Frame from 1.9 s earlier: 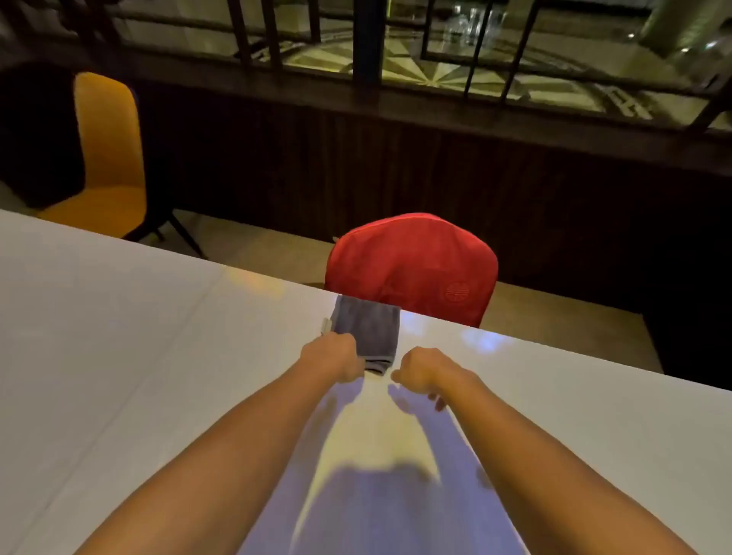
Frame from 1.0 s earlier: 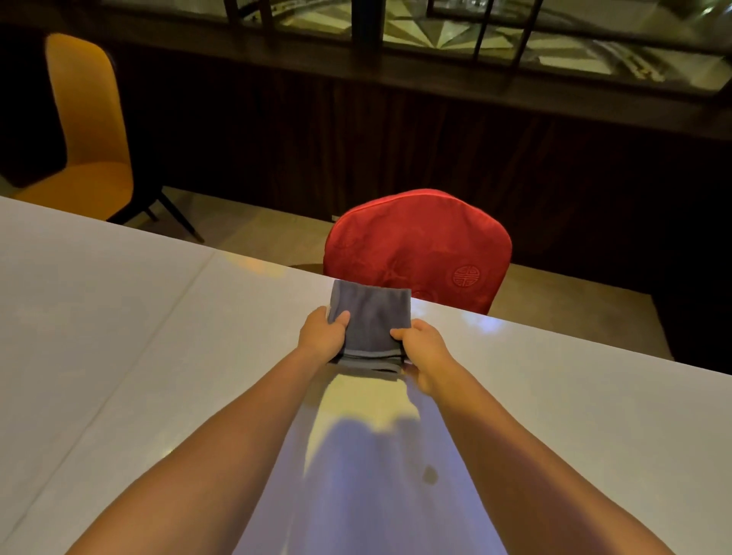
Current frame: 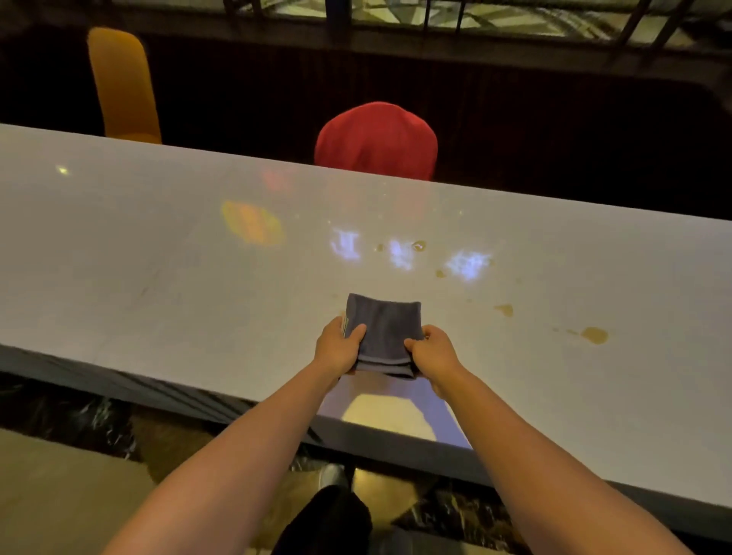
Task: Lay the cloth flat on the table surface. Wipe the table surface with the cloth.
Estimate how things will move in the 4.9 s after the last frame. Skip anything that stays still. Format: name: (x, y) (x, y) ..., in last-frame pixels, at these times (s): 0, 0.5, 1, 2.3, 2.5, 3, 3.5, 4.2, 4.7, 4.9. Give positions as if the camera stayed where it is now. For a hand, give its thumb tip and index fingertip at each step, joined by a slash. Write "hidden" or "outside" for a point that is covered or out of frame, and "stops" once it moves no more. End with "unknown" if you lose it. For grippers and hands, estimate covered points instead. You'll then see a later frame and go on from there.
dark grey folded cloth: (383, 332) (422, 338) (449, 345) (438, 311) (373, 319) (339, 286) (341, 313) (377, 313) (472, 310) (445, 319)
left hand: (362, 323)/(360, 329) (402, 329)/(398, 333) (415, 361)/(406, 349) (348, 352)/(305, 328) stops
right hand: (409, 343)/(405, 341) (450, 353)/(449, 353) (460, 353)/(482, 335) (419, 311)/(430, 290) (358, 320)/(356, 297) (325, 286)/(325, 266) (323, 319)/(321, 296) (355, 322)/(355, 297) (452, 312)/(460, 289) (417, 319)/(429, 296)

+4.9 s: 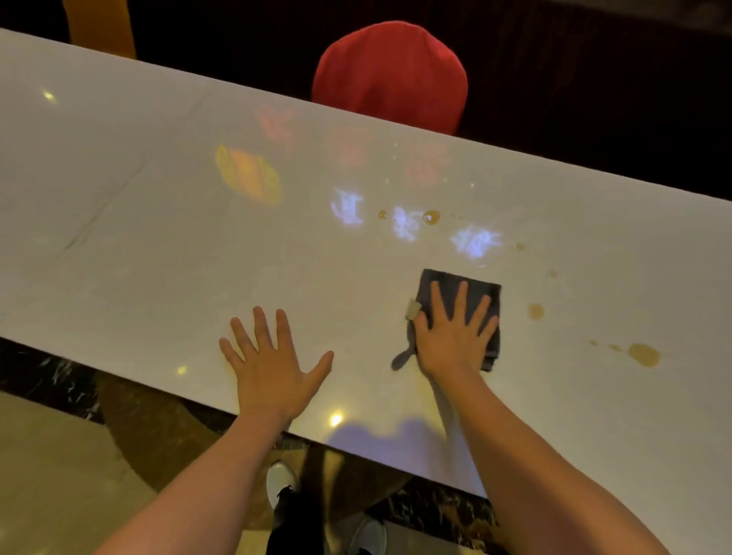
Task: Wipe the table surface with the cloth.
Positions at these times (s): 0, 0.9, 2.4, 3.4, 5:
dark grey folded cloth: (457, 317) (404, 271) (410, 255) (454, 246) (289, 226)
left hand: (328, 350)/(276, 310) (360, 244)/(346, 213) (357, 239)/(345, 214) (357, 234)/(346, 213) unknown
right hand: (419, 313)/(439, 284) (371, 283)/(377, 253) (385, 267)/(384, 242) (428, 240)/(444, 221) (276, 233)/(269, 209)

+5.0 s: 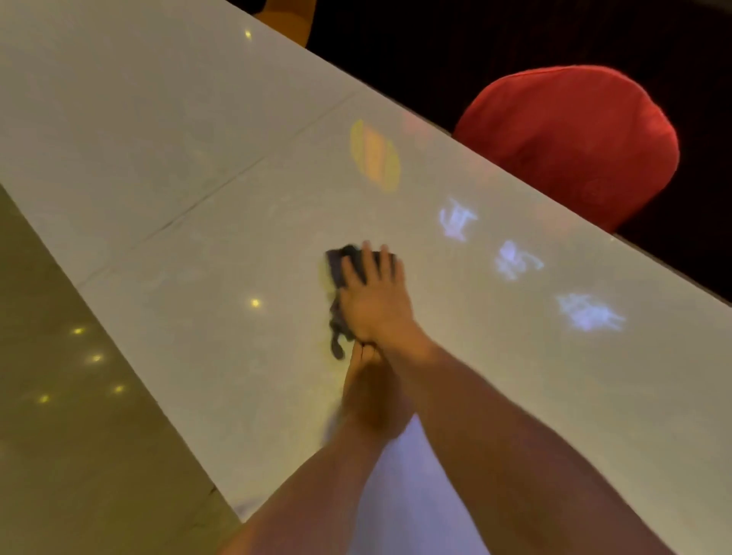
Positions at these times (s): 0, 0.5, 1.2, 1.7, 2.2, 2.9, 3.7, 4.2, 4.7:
dark grey folded cloth: (361, 286) (308, 295) (473, 265) (455, 514) outside outside (615, 534) outside outside
right hand: (344, 291)/(349, 257) (267, 313)/(270, 279) (449, 264)/(455, 236) (407, 505)/(438, 459) outside outside (557, 498)/(610, 482) (704, 550)/outside outside

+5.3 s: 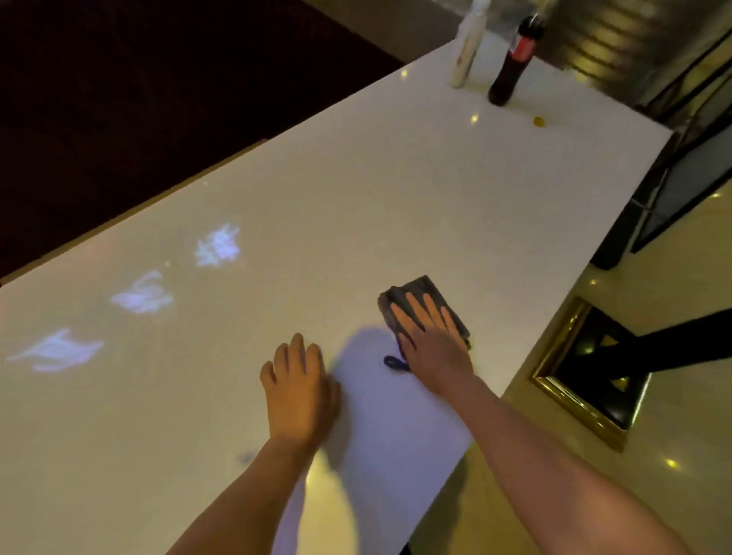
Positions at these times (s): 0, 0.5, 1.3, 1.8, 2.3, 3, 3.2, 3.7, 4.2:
dark grey folded cloth: (422, 320) (356, 298) (441, 294) (487, 162) (429, 185) (318, 284) (374, 217) (225, 401) (330, 285)
left hand: (322, 383)/(310, 365) (365, 366)/(338, 342) (390, 270)/(375, 267) (429, 254)/(412, 245) (426, 246)/(401, 243) (327, 340)/(292, 344) (321, 363)/(285, 358) (239, 472)/(186, 484) outside
right hand: (403, 336)/(400, 304) (338, 317)/(325, 292) (417, 321)/(413, 281) (470, 173)/(468, 156) (421, 205)/(407, 181) (318, 334)/(291, 289) (357, 234)/(350, 206) (243, 474)/(197, 426) (306, 305)/(304, 277)

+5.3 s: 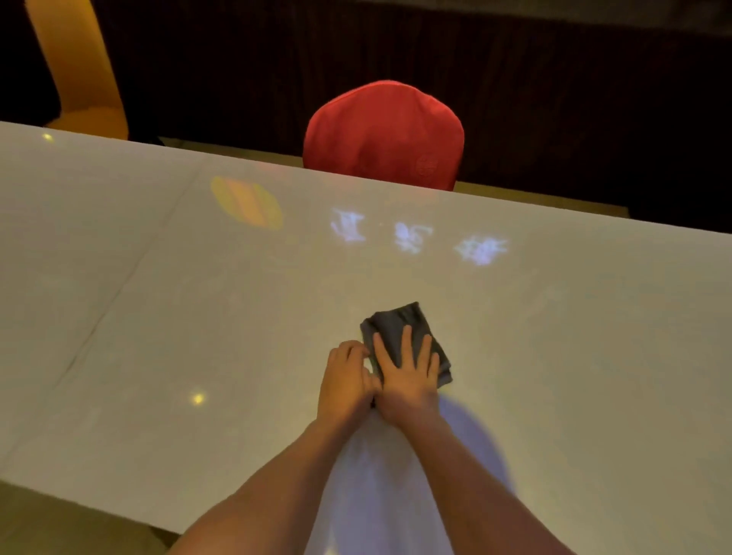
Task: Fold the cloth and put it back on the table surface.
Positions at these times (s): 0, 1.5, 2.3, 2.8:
dark grey folded cloth: (405, 348) (343, 259) (304, 193) (308, 197)
left hand: (362, 368)/(368, 358) (324, 239)/(325, 229) (276, 181)/(285, 173) (293, 194)/(286, 177)
right hand: (373, 372)/(381, 331) (360, 235)/(356, 232) (327, 184)/(335, 166) (312, 198)/(331, 181)

